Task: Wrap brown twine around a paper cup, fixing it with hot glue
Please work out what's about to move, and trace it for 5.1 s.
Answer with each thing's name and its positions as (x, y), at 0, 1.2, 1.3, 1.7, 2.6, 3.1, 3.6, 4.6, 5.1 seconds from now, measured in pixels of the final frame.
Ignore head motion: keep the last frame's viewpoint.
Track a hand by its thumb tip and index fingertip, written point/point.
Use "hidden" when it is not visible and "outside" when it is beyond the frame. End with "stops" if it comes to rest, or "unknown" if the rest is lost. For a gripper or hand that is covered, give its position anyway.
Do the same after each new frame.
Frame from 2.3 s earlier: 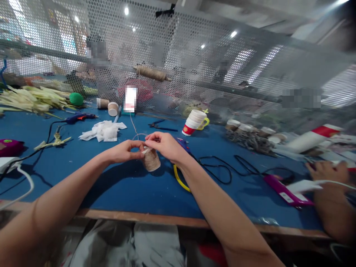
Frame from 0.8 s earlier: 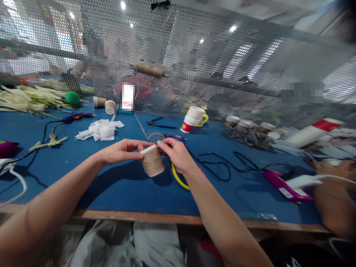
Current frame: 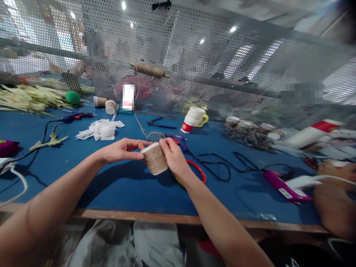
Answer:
twine-wrapped paper cup: (155, 159) (152, 159) (152, 159) (153, 160) (153, 163) (156, 161) (154, 158) (149, 153) (149, 154)
blue hot glue gun: (179, 141) (179, 141) (179, 141) (179, 141) (179, 141) (178, 137) (178, 135) (176, 148) (175, 148)
brown twine strand: (147, 136) (144, 135) (145, 135) (145, 135) (139, 135) stops
left hand: (144, 157)/(144, 158) (150, 157)/(145, 157) (150, 156)/(145, 157) (150, 157)/(146, 157) (149, 157)/(147, 158) (149, 159)/(147, 159) (148, 156)/(146, 157) (144, 150)/(141, 152) (144, 151)/(140, 152)
right hand: (160, 139)/(160, 147) (158, 143)/(158, 147) (157, 143)/(158, 147) (156, 143)/(157, 147) (151, 144)/(152, 146) (162, 125)/(161, 130) (178, 142)/(178, 140) (169, 154)/(172, 163) (168, 156)/(172, 165)

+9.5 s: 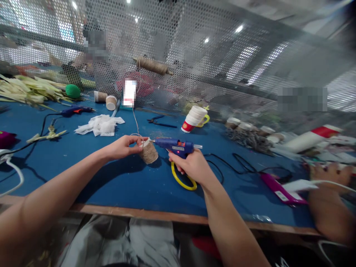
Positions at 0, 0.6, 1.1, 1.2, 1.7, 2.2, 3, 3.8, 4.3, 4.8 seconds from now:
blue hot glue gun: (178, 146) (177, 145) (177, 145) (178, 147) (177, 148) (175, 150) (174, 151) (177, 144) (188, 132) (175, 137)
right hand: (169, 153)/(174, 163) (170, 153)/(174, 163) (169, 153)/(173, 163) (169, 154)/(173, 163) (169, 155)/(174, 166) (168, 157)/(173, 167) (167, 158)/(172, 167) (170, 151)/(174, 161) (180, 134)/(183, 141) (173, 133)/(178, 138)

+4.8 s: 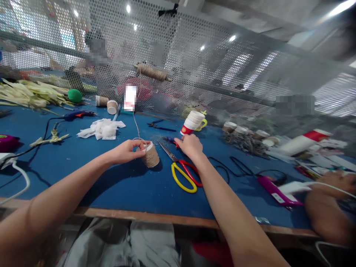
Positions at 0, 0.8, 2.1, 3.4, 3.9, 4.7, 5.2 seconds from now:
twine-wrapped paper cup: (151, 155) (153, 159) (154, 158) (157, 159) (156, 159) (153, 161) (153, 161)
blue hot glue gun: (175, 141) hidden hidden (185, 145) stops
brown twine strand: (139, 133) (151, 134) (156, 133) (151, 135) (154, 132) (148, 134) (147, 134)
left hand: (146, 153)/(143, 155) (149, 153)/(145, 155) (149, 152)/(145, 154) (151, 154)/(146, 156) (151, 160)/(150, 156) stops
right hand: (173, 137)/(178, 142) (163, 136)/(164, 139) (167, 140)/(168, 142) (161, 141)/(160, 147) (160, 143)/(160, 147) (156, 145)/(155, 147) (155, 146)/(155, 148)

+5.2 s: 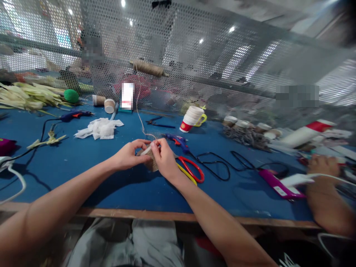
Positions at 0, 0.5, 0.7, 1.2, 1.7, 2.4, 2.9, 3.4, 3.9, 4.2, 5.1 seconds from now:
twine-wrapped paper cup: (151, 159) (149, 159) (151, 159) (154, 158) (151, 152) (148, 149) stops
blue hot glue gun: (179, 141) (179, 141) (179, 141) (179, 141) (177, 139) (174, 143) (171, 146) stops
brown twine strand: (144, 132) (141, 133) (140, 132) (137, 134) (138, 129) (134, 128) stops
left hand: (150, 158)/(148, 155) (148, 154)/(146, 156) (148, 155)/(145, 157) (148, 155)/(146, 156) (146, 151)/(143, 153) (143, 147)/(140, 149) stops
right hand: (153, 144)/(153, 146) (151, 146)/(151, 148) (150, 143)/(151, 145) (142, 129)/(141, 134) (179, 144)/(179, 143) (165, 150)/(167, 154) (165, 152)/(168, 159) (164, 154)/(165, 157) (167, 151)/(170, 159) (167, 152)/(173, 162) (166, 153)/(169, 158)

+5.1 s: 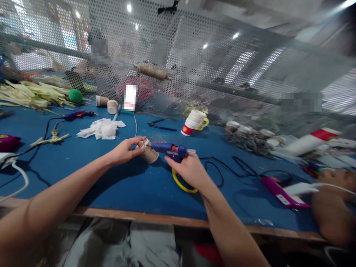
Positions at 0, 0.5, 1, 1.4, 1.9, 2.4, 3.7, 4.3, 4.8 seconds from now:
right hand: (167, 156)/(170, 161) (166, 158)/(167, 161) (169, 155)/(174, 164) (169, 155)/(173, 163) (169, 156)/(174, 165) (171, 153)/(174, 162) (170, 154)/(173, 162) (169, 157)/(174, 166) (171, 155)/(176, 164)

